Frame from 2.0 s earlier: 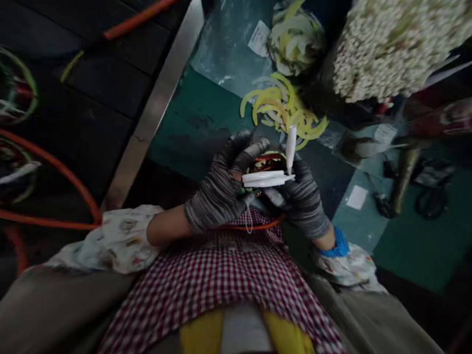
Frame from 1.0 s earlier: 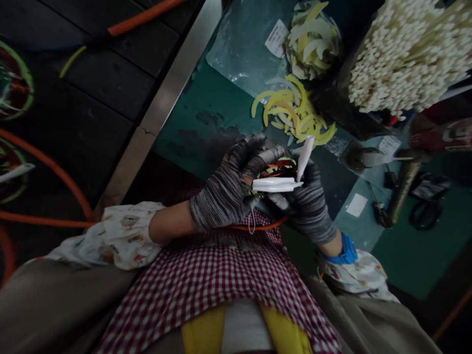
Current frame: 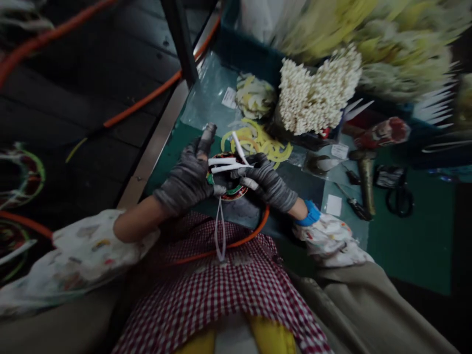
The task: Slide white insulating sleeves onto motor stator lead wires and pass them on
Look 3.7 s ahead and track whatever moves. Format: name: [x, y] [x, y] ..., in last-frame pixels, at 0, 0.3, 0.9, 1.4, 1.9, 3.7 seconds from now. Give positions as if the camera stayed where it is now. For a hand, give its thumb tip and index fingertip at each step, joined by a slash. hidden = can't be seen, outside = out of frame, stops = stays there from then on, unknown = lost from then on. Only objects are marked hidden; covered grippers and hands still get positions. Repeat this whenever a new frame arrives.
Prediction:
left hand: [226, 181]/[225, 145] [225, 190]/[229, 186] [214, 192]/[230, 192] [232, 197]/[230, 193] [235, 196]/[233, 192] [212, 193]/[233, 192]
right hand: [239, 182]/[232, 180] [289, 154]/[293, 147] [319, 168]/[326, 166] [257, 234]/[248, 228] [230, 177]/[229, 181] [240, 169]/[241, 152]

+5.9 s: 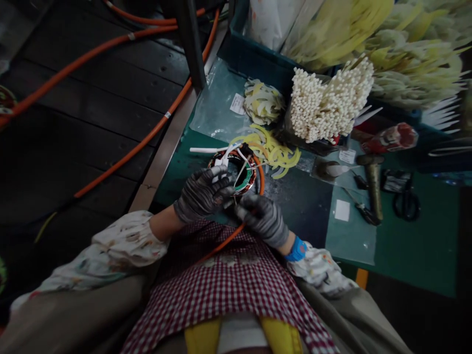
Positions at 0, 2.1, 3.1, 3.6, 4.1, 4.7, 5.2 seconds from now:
copper-wound stator with white sleeves and orange cable: [234, 173] hidden [242, 199] [253, 199] [266, 188] [268, 184] [249, 195]
small white glue bottle: [334, 170] [336, 171] [248, 223] [270, 217] [290, 205] [307, 206] [345, 164]
right hand: [238, 215]/[234, 204] [330, 172]/[336, 170] [237, 225]/[236, 212] [256, 217]/[253, 209] [274, 201]/[279, 198] [296, 205]/[296, 197] [331, 172]/[366, 152]

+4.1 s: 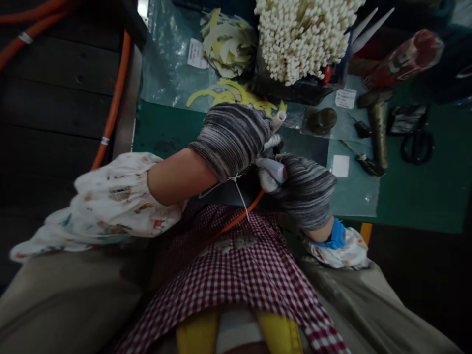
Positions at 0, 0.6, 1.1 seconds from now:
copper-wound stator with white sleeves and orange cable: [247, 157] [248, 152] [223, 168]
small white glue bottle: [272, 170] [290, 168] [333, 106]
left hand: [271, 138]/[258, 126] [273, 132]/[272, 114] [218, 174]/[222, 142]
right hand: [255, 169]/[263, 166] [281, 169]/[282, 161] [321, 121]/[364, 83]

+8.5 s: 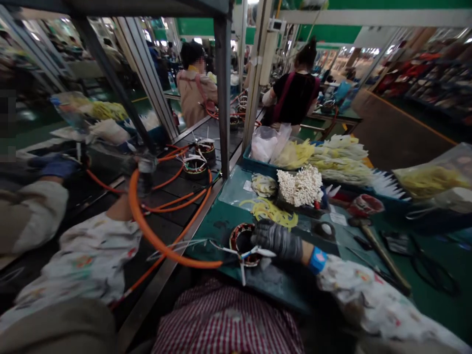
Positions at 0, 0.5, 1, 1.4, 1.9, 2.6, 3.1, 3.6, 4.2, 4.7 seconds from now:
curved yellow insulation strip: hidden hidden hidden hidden hidden hidden hidden [244, 196] [286, 241] [289, 244]
green sensor board with thin white wires: hidden hidden hidden hidden hidden [297, 285] [288, 237] [276, 245] [293, 238] [292, 241]

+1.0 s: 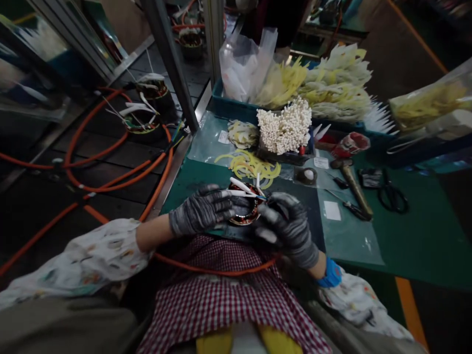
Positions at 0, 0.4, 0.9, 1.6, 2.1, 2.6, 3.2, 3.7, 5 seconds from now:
copper-wound stator with white sleeves and orange cable: [242, 205] [234, 200] [236, 203] [235, 202] [232, 198] [234, 198] [236, 195] [237, 196] [234, 205]
curved yellow insulation strip: hidden hidden hidden hidden hidden [219, 152] [265, 196] [268, 198] hidden
green sensor board with thin white wires: hidden hidden hidden [275, 234] [268, 191] [254, 201] [272, 191] [272, 194] hidden
left hand: [225, 215]/[235, 212] [230, 212]/[233, 207] [256, 215]/[262, 213] [266, 238]/[269, 205] [219, 162]/[218, 163] [218, 149]/[211, 153] [237, 211]/[256, 207] [239, 215]/[257, 212] [231, 212]/[230, 191]
right hand: [257, 220]/[255, 206] [254, 209]/[251, 202] [256, 228]/[254, 220] [268, 231]/[258, 225] [253, 200]/[241, 192] [249, 210]/[250, 206] [268, 195]/[261, 194] [265, 201]/[263, 198] [226, 226]/[217, 217]

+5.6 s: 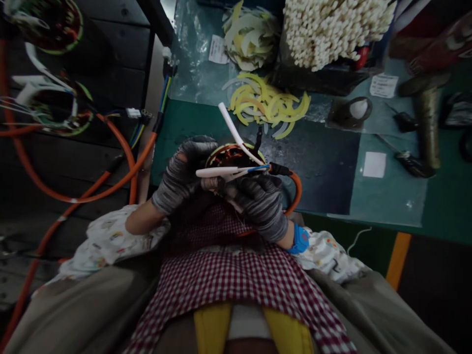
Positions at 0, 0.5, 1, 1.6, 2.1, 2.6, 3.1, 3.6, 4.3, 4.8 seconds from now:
copper-wound stator with white sleeves and orange cable: [234, 170] [234, 169] [251, 173] [264, 167] [273, 167] [275, 167] [242, 154] [241, 153] [244, 152] [246, 154]
left hand: [218, 185]/[216, 150] [230, 197]/[216, 149] [237, 200]/[236, 148] [256, 183]/[255, 138] [259, 184]/[268, 141] [262, 185]/[271, 140] [241, 159]/[237, 118] [237, 182]/[247, 171] [235, 178]/[251, 167] [250, 173]/[249, 168]
right hand: [225, 189]/[216, 187] [243, 189]/[235, 184] [252, 193]/[247, 173] [272, 182]/[265, 162] [269, 188]/[265, 166] [265, 190]/[263, 166] [252, 161]/[243, 159] [329, 84]/[360, 65] [331, 154]/[342, 162] [259, 184]/[258, 174]

